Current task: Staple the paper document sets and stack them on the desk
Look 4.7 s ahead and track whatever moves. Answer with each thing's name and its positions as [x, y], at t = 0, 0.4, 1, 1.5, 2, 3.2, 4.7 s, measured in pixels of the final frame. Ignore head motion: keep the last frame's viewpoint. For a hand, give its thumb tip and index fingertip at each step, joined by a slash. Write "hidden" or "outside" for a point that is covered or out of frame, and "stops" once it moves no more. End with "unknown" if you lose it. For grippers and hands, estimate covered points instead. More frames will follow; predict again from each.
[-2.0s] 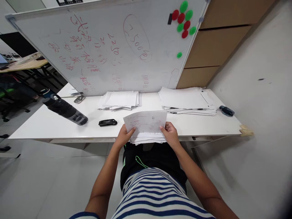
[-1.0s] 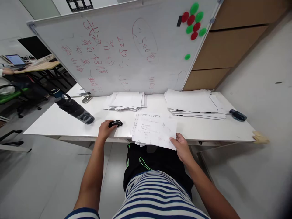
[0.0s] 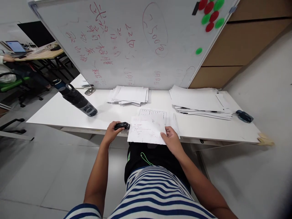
black stapler: [121, 126] [121, 126] [121, 125] [119, 126] [119, 126] [124, 116] [124, 116]
paper set with faint handwriting: [147, 129] [143, 129] [147, 125] [148, 123] [139, 129] [138, 129] [155, 124]
left hand: [123, 128]/[122, 124] [124, 128]/[122, 125] [124, 127]/[122, 123] [123, 126]/[121, 123] [124, 128]/[123, 124] [126, 112]/[127, 112] [124, 113]/[125, 115]
right hand: [161, 132]/[161, 129] [156, 131]/[156, 129] [161, 128]/[161, 126] [160, 127]/[162, 125] [151, 130]/[152, 127] [149, 133]/[147, 132] [174, 126]/[180, 123]

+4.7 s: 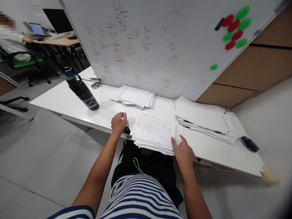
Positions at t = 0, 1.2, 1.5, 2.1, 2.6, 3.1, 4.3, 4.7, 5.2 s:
black stapler: [125, 130] [125, 130] [125, 130] [125, 130] [125, 130] [125, 130] [125, 130] [125, 121] [122, 124]
paper set with printed grid tables: [136, 97] [136, 97] [136, 97] [146, 98] [160, 120] [163, 124] [160, 135] [152, 137] [142, 132]
left hand: [125, 114]/[126, 116] [146, 106]/[140, 97] [146, 105]/[140, 97] [146, 96]/[143, 99] [152, 109]/[151, 109] [142, 120]/[142, 113] [133, 121]/[133, 112] [124, 122]/[126, 118] [125, 128]/[125, 123]
right hand: [174, 138]/[181, 136] [185, 135]/[185, 133] [185, 135]/[185, 133] [185, 135]/[185, 133] [171, 145]/[172, 134] [181, 133]/[180, 129] [174, 143]/[173, 138] [165, 144]/[164, 138] [152, 137]/[153, 132]

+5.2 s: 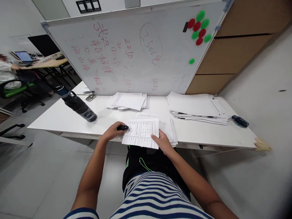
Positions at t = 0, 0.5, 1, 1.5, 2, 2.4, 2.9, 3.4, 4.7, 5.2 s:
black stapler: [121, 128] [125, 131] [123, 131] [117, 122] stops
paper set with printed grid tables: [141, 132] [138, 134] [140, 134] [138, 134] [153, 131] [154, 131] [156, 125] [159, 129] stops
paper set with text columns and oval logo: [130, 101] [130, 101] [130, 101] [130, 101] [130, 101] [130, 101] [130, 101] [130, 101] [153, 97] [160, 114]
left hand: [125, 131]/[124, 127] [126, 120]/[127, 120] [132, 118]/[129, 118] [124, 117]/[127, 115] [124, 122]/[124, 129] stops
right hand: [151, 134]/[151, 129] [148, 136]/[147, 131] [146, 141]/[147, 139] [146, 142]/[146, 142] [163, 138]/[163, 142] [164, 141]/[164, 145] [166, 133]/[166, 134] [183, 125]/[186, 124] [185, 125]/[185, 123] [170, 131]/[173, 119]

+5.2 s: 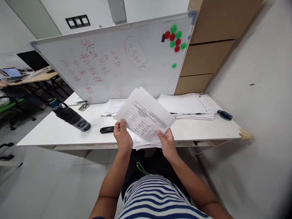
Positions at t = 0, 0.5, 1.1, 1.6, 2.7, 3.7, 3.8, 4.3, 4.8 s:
black stapler: [108, 130] [108, 130] [108, 130] [111, 129] hidden [114, 130] stops
paper set with text columns and oval logo: [144, 116] [147, 124] [145, 123] [151, 130] [128, 143] [131, 142] [131, 141] [137, 139] [145, 134]
left hand: [121, 119]/[123, 122] [134, 127]/[133, 124] [134, 126]/[133, 124] [108, 132]/[111, 124] unknown
right hand: [159, 131]/[162, 120] [162, 125]/[160, 123] [160, 129]/[159, 128] [163, 135]/[163, 139] [138, 144]/[137, 142] [137, 145]/[136, 144] [137, 145]/[136, 145] [145, 138]/[144, 141] [156, 134]/[155, 138]

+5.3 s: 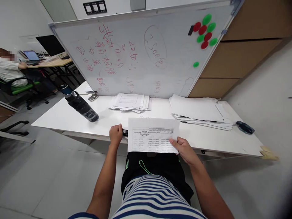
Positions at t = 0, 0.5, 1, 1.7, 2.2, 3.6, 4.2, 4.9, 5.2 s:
paper set with blank white face: [130, 102] [130, 102] [130, 102] [130, 102] [140, 101] [155, 123] [156, 124] [155, 129] [153, 128]
left hand: [120, 125]/[122, 130] [119, 125]/[122, 128] [118, 112]/[117, 112] [138, 108]/[138, 106] [139, 100]/[138, 99] [138, 126]/[135, 115] [139, 126]/[136, 118] [136, 124]/[134, 124] [132, 123]/[133, 120]
right hand: [170, 139]/[165, 140] [169, 133]/[171, 130] [183, 128]/[185, 124] [183, 127]/[184, 124] [184, 127]/[188, 121] [172, 125]/[176, 117] [173, 127]/[179, 118] [171, 130]/[174, 120] [171, 130]/[169, 127]

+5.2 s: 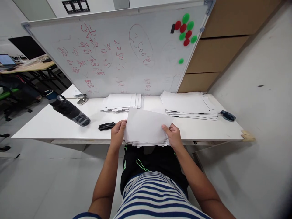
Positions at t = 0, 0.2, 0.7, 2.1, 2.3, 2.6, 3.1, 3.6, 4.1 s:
black stapler: [107, 127] [107, 127] [107, 127] [109, 126] [109, 127] [113, 133] [117, 136] stops
paper set with blank white face: [147, 126] [147, 126] [148, 121] [149, 133] [146, 134] [138, 136] [132, 139] stops
left hand: [125, 122]/[126, 120] [126, 123]/[120, 115] [134, 127]/[134, 123] [113, 127]/[108, 120] [110, 128]/[106, 124] [114, 134]/[111, 130] [116, 132]/[115, 128] [124, 121]/[121, 121] [125, 122]/[122, 121]
right hand: [163, 126]/[162, 123] [163, 126]/[161, 125] [162, 125]/[163, 122] [161, 135]/[161, 131] [159, 135]/[158, 131] [150, 137]/[150, 131] [142, 141]/[141, 135] [143, 142]/[142, 136] [141, 147]/[139, 146]

